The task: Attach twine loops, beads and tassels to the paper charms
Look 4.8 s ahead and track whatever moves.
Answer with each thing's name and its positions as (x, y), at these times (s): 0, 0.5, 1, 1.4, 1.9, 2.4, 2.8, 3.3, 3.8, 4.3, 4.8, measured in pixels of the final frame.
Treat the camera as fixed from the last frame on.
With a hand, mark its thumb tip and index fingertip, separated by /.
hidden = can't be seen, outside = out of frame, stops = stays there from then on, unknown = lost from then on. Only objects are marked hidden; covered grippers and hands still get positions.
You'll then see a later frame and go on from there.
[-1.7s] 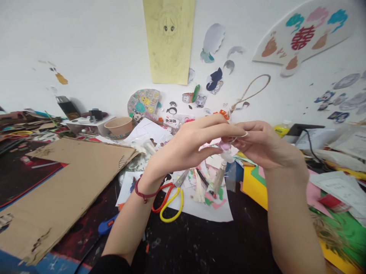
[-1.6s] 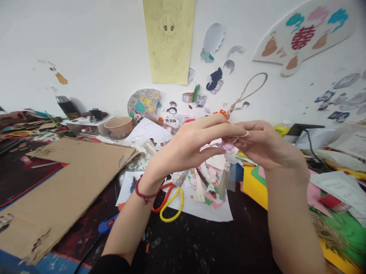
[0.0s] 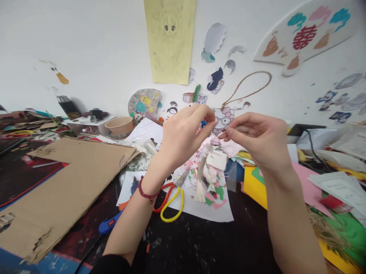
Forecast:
left hand: (214, 122)/(212, 125) (212, 118)/(212, 121) (217, 121)/(217, 125) (212, 117)/(214, 121) (202, 119)/(208, 114) (204, 115)/(212, 110) (206, 112)/(216, 107) (207, 110)/(217, 104) (205, 109)/(208, 105) (212, 115)/(216, 114) (221, 119)/(217, 121)
right hand: (223, 130)/(229, 130) (225, 130)/(230, 129) (229, 131)/(234, 124) (231, 129)/(232, 115) (225, 126)/(232, 116) (224, 127)/(226, 116) (228, 128)/(228, 115) (227, 131)/(226, 115) (228, 134)/(225, 117) (225, 132)/(222, 117) (220, 131)/(219, 118)

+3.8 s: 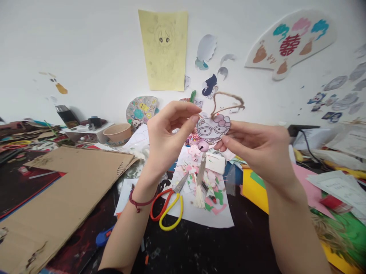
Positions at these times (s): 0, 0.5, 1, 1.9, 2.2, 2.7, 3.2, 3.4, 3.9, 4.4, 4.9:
cartoon cat paper charm with pink back, twine loop and tassel: (212, 129) (213, 130) (211, 127) (209, 124) (209, 126) (216, 141) (210, 144) (212, 145) (216, 155) (215, 156) (219, 150)
left hand: (197, 116)/(199, 113) (204, 122)/(208, 120) (213, 125)/(209, 128) (210, 122)/(208, 124) (216, 125)/(207, 128) (225, 140)/(215, 142) (219, 143)/(208, 149) (220, 146)/(210, 149) (224, 152)/(215, 158) (219, 155)/(212, 161) (220, 145)/(209, 147)
right hand: (220, 139)/(216, 124) (218, 137)/(214, 123) (213, 136)/(212, 124) (217, 130)/(219, 131) (221, 127)/(223, 130) (226, 130)/(225, 140) (221, 131)/(219, 136) (221, 131)/(217, 136) (215, 142)/(213, 143) (214, 150)/(218, 150) (222, 139)/(223, 138)

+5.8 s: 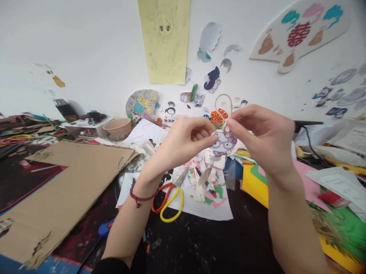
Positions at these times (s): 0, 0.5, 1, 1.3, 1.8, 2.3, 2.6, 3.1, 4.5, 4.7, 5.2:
cartoon cat paper charm with pink back, twine loop and tassel: (223, 142) (226, 140) (219, 135) (217, 132) (226, 133) (218, 132) (225, 134) (244, 143) (249, 144) (236, 141) (226, 137)
left hand: (222, 139)/(216, 142) (227, 127)/(221, 129) (216, 126)/(216, 126) (213, 127)/(214, 133) (221, 125)/(224, 131) (217, 123)/(212, 127) (219, 124)/(216, 131) (238, 138)/(242, 147) (250, 147)/(256, 141) (237, 138)/(246, 128) (231, 130)/(233, 126)
right hand: (228, 123)/(230, 124) (225, 122)/(228, 121) (220, 124)/(222, 124) (217, 125)/(218, 125) (232, 112)/(234, 113) (234, 112)/(236, 114) (247, 107)/(248, 109) (275, 102)/(275, 105) (247, 112)/(247, 116) (234, 116)/(235, 118) (219, 130)/(218, 127)

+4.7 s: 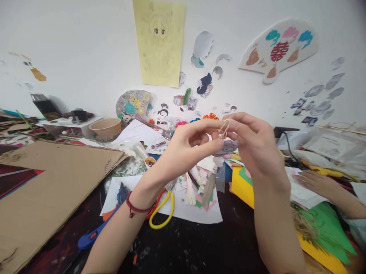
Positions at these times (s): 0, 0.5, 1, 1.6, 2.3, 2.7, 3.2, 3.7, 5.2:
cartoon cat paper charm with pink back, twine loop and tassel: (226, 145) (217, 141) (205, 134) (201, 132) (193, 125) (193, 123) (192, 124) (190, 124) (297, 120)
left hand: (228, 143)/(235, 133) (221, 135)/(223, 131) (204, 124)/(205, 122) (202, 117)/(203, 118) (196, 109)/(192, 111) (189, 106)/(186, 108) (192, 110)/(197, 108) (194, 108)/(194, 107) (214, 119)/(214, 122)
right hand: (225, 121)/(225, 123) (210, 134)/(209, 131) (200, 144)/(198, 144) (199, 146)/(197, 149) (187, 163)/(193, 163) (186, 164)/(188, 163) (183, 159)/(189, 143) (192, 156)/(189, 143) (266, 131)/(259, 132)

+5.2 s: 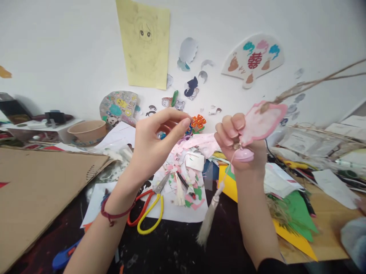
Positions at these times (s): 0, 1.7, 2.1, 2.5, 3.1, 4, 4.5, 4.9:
cartoon cat paper charm with pink back, twine loop and tassel: (261, 122) (268, 136) (271, 137) (287, 137) (294, 130) (281, 131) (281, 135) (283, 134)
pink flower-shaped paper charm with twine loop and tassel: (180, 150) (180, 150) (180, 150) (181, 151) (188, 146) (218, 120) (192, 120) (206, 119)
left hand: (194, 122)/(195, 124) (168, 152)/(170, 156) (171, 159)/(169, 153) (179, 151)/(175, 147) (181, 138)/(178, 136) (198, 104)/(191, 111) (187, 95)/(202, 104) (194, 92)/(199, 105)
right hand: (238, 131)/(235, 133) (260, 133)/(256, 144) (257, 134)/(253, 141) (280, 142)/(275, 143) (285, 126)/(269, 134) (279, 132)/(256, 137) (283, 142)/(255, 138) (286, 144)/(260, 143)

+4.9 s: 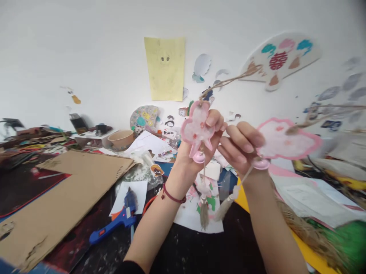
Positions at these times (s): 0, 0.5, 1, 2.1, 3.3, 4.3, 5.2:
cartoon cat paper charm with pink back, twine loop and tassel: (285, 139) (282, 141) (289, 145) (285, 148) (281, 148) (279, 151) (278, 152)
pink flower-shaped paper charm with twine loop and tassel: (198, 127) (193, 130) (187, 132) (184, 131) (185, 131) (182, 130) (182, 129)
left hand: (195, 104)/(199, 115) (185, 110)/(195, 116) (185, 105)/(195, 117) (193, 108)/(199, 112) (189, 111)/(197, 112) (192, 109)/(197, 119) (196, 112)/(197, 122)
right hand: (285, 149)/(263, 149) (267, 133)/(261, 148) (270, 136)/(262, 151) (269, 142)/(262, 153) (259, 145)/(258, 153) (261, 147)/(254, 152) (255, 141)/(254, 156)

